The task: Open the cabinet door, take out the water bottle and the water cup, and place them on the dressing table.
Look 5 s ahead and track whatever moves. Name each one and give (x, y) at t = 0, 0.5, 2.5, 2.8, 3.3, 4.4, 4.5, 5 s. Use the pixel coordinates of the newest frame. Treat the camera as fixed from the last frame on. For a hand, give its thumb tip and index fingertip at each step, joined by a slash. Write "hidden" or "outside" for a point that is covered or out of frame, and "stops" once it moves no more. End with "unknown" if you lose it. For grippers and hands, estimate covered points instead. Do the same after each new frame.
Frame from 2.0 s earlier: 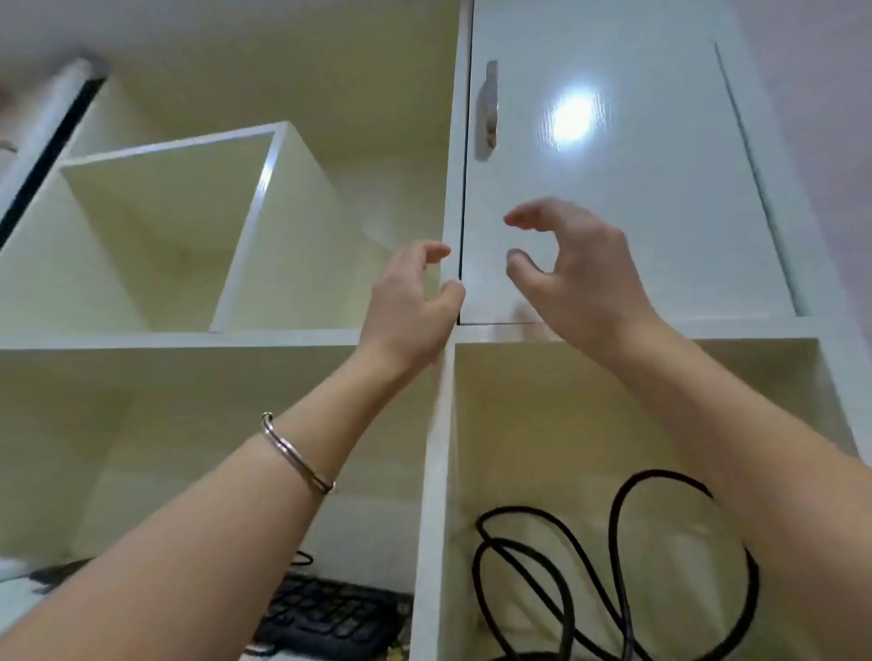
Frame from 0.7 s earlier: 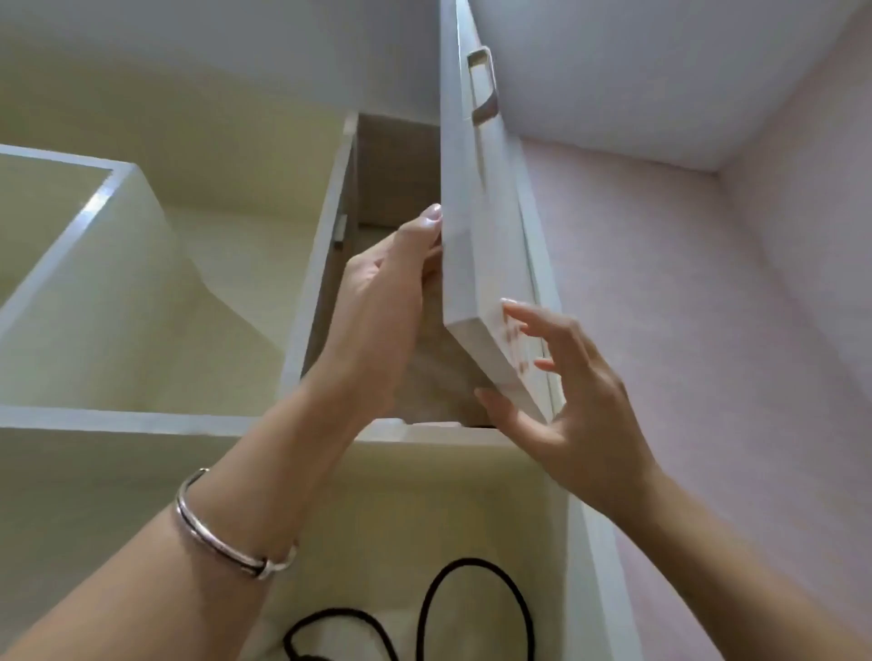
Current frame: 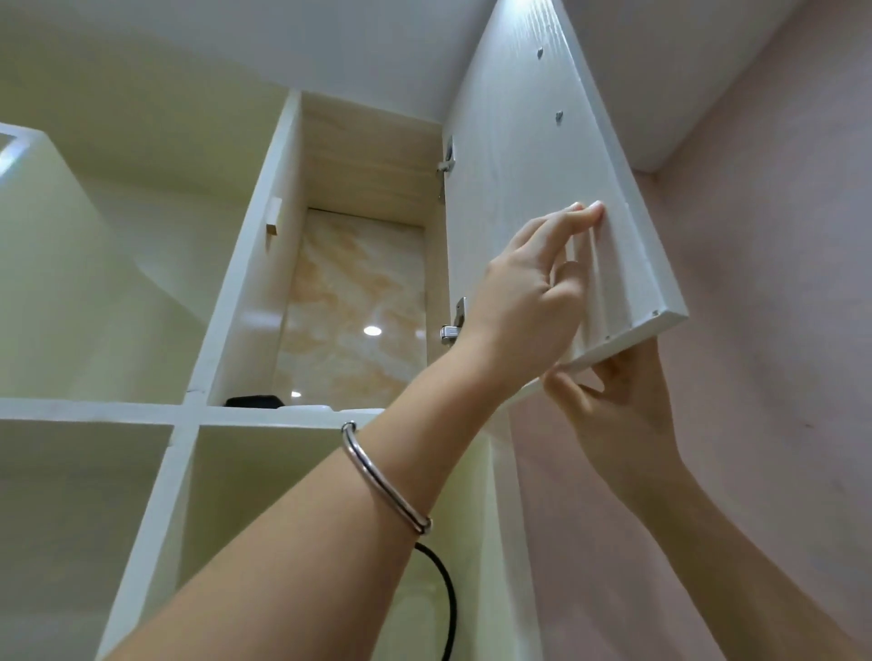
white cabinet door (right-hinged): (545, 184) (546, 244) hidden hidden hidden hidden hidden hidden
left hand: (566, 258)/(605, 202) (347, 386)/(369, 385) unknown
right hand: (535, 368)/(569, 315) (525, 369)/(558, 346) unknown

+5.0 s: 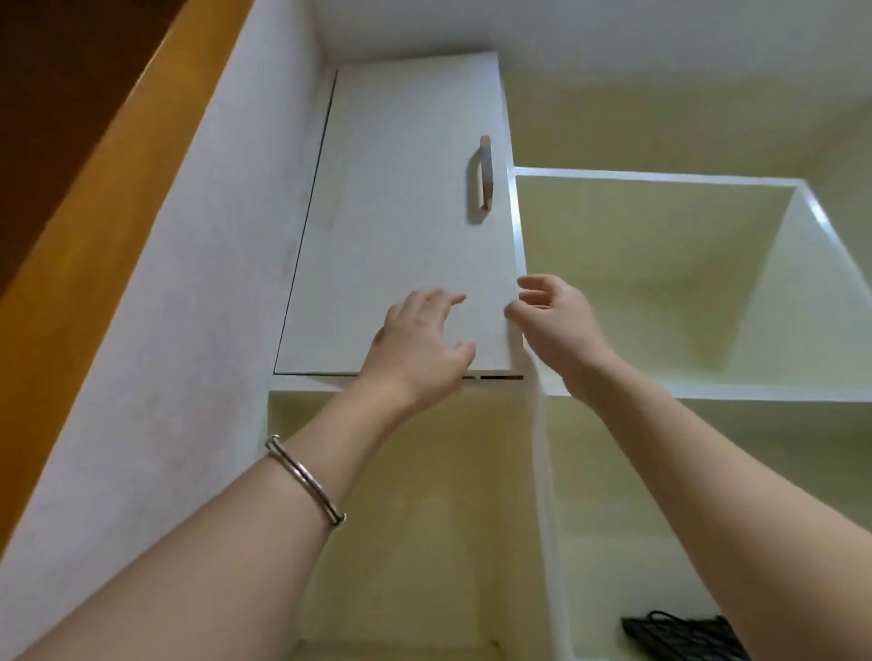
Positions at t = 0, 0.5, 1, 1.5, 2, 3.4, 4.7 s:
white cabinet door (left-hinged): (406, 218) (412, 211) (402, 125) (266, 114) (262, 126) (213, 150) (213, 150)
clear plastic water bottle: hidden hidden hidden (381, 306) (381, 306) (381, 306) (502, 282)
blue cartoon water cup: hidden hidden (454, 320) (454, 320) (454, 320) (454, 320) (675, 273)
left hand: (471, 334)/(461, 288) (503, 339)/(460, 283) (471, 268)/(455, 165) (186, 185)/(173, 108) (178, 196)/(153, 109) (403, 323)/(365, 273) (577, 304)/(500, 279)
right hand: (509, 301)/(512, 274) (514, 266)/(507, 256) (492, 169)/(474, 142) (224, 250)/(241, 221) (224, 254)/(243, 230) (459, 301)/(469, 275) (608, 279)/(708, 182)

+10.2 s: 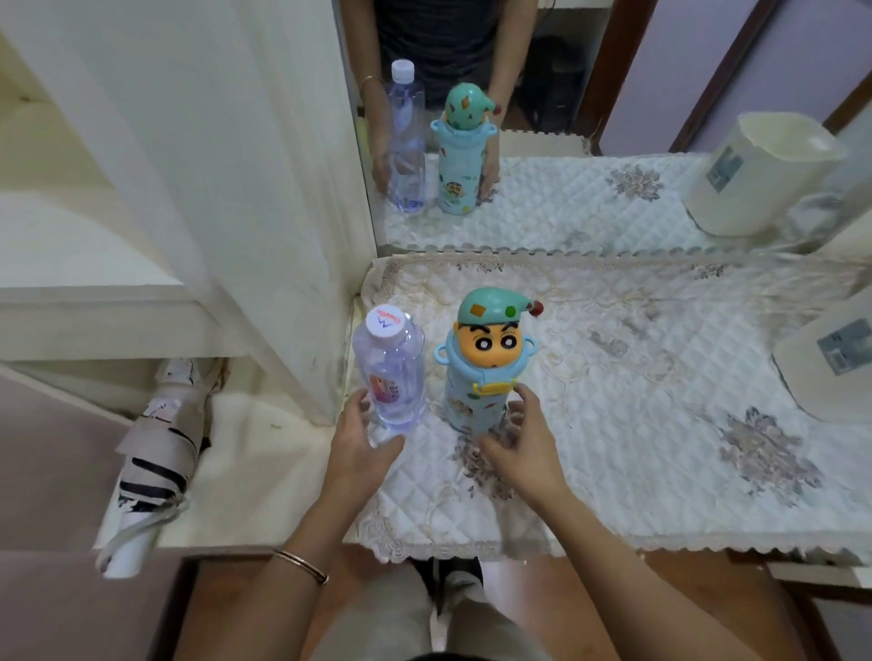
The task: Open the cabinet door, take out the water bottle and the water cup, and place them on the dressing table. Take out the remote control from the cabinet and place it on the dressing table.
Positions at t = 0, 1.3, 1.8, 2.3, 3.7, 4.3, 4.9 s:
left hand: (407, 433)/(374, 394) outside outside unknown

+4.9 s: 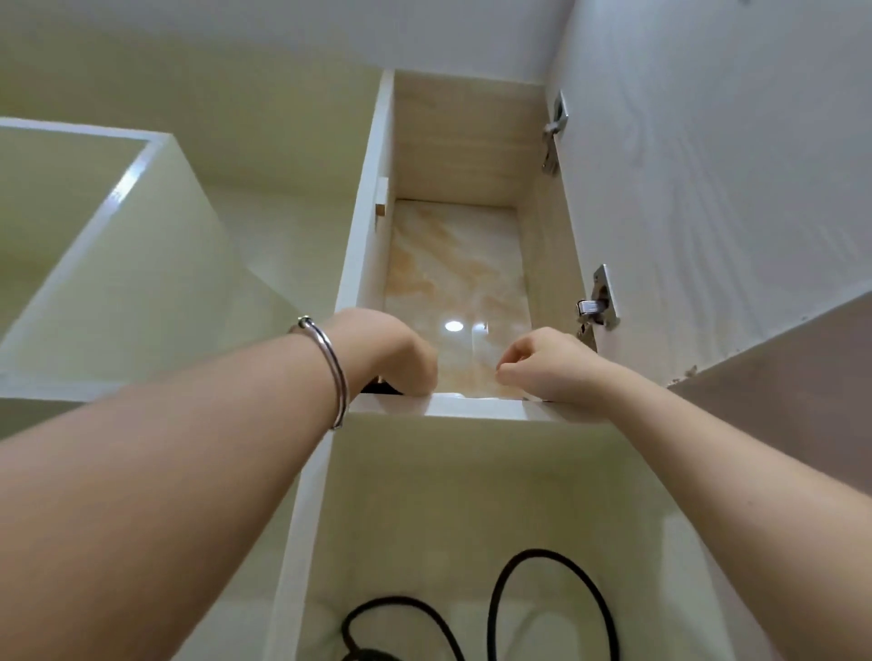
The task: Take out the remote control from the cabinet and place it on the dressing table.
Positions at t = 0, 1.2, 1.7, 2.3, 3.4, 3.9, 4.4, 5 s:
black remote control: (381, 388) (357, 389) (399, 343) (410, 490) hidden hidden hidden hidden
white and red remote control: hidden (520, 384) (538, 383) (636, 447) hidden hidden hidden hidden
left hand: (409, 384)/(398, 400) (399, 363)/(375, 389) (395, 344)/(389, 345) (456, 543)/(427, 447) unknown
right hand: (498, 370)/(494, 381) (478, 400)/(521, 409) (490, 395)/(535, 389) (582, 458)/(643, 414) unknown

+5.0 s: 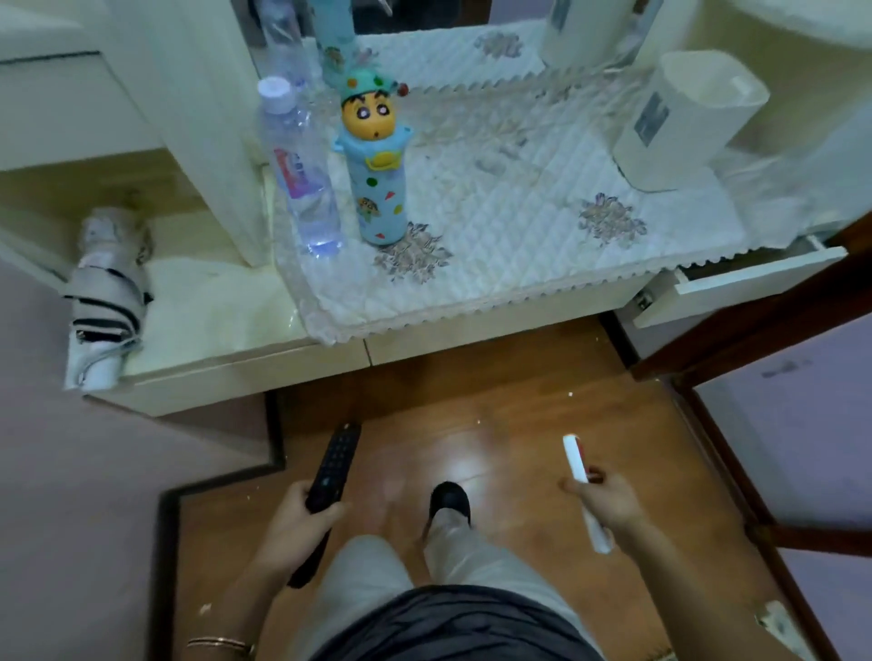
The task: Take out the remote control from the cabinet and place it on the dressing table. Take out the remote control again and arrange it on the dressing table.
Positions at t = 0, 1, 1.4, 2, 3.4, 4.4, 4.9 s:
black remote control: (326, 497) (447, 217) (440, 201) (434, 202) hidden hidden hidden
white and red remote control: (587, 491) (520, 208) (496, 204) (474, 202) hidden hidden hidden
left hand: (351, 500)/(328, 487) (468, 222)/(438, 213) (460, 205)/(419, 190) (455, 209)/(414, 201) unknown
right hand: (557, 483)/(570, 477) (497, 202)/(517, 210) (481, 200)/(507, 193) (458, 206)/(480, 185) outside outside unknown

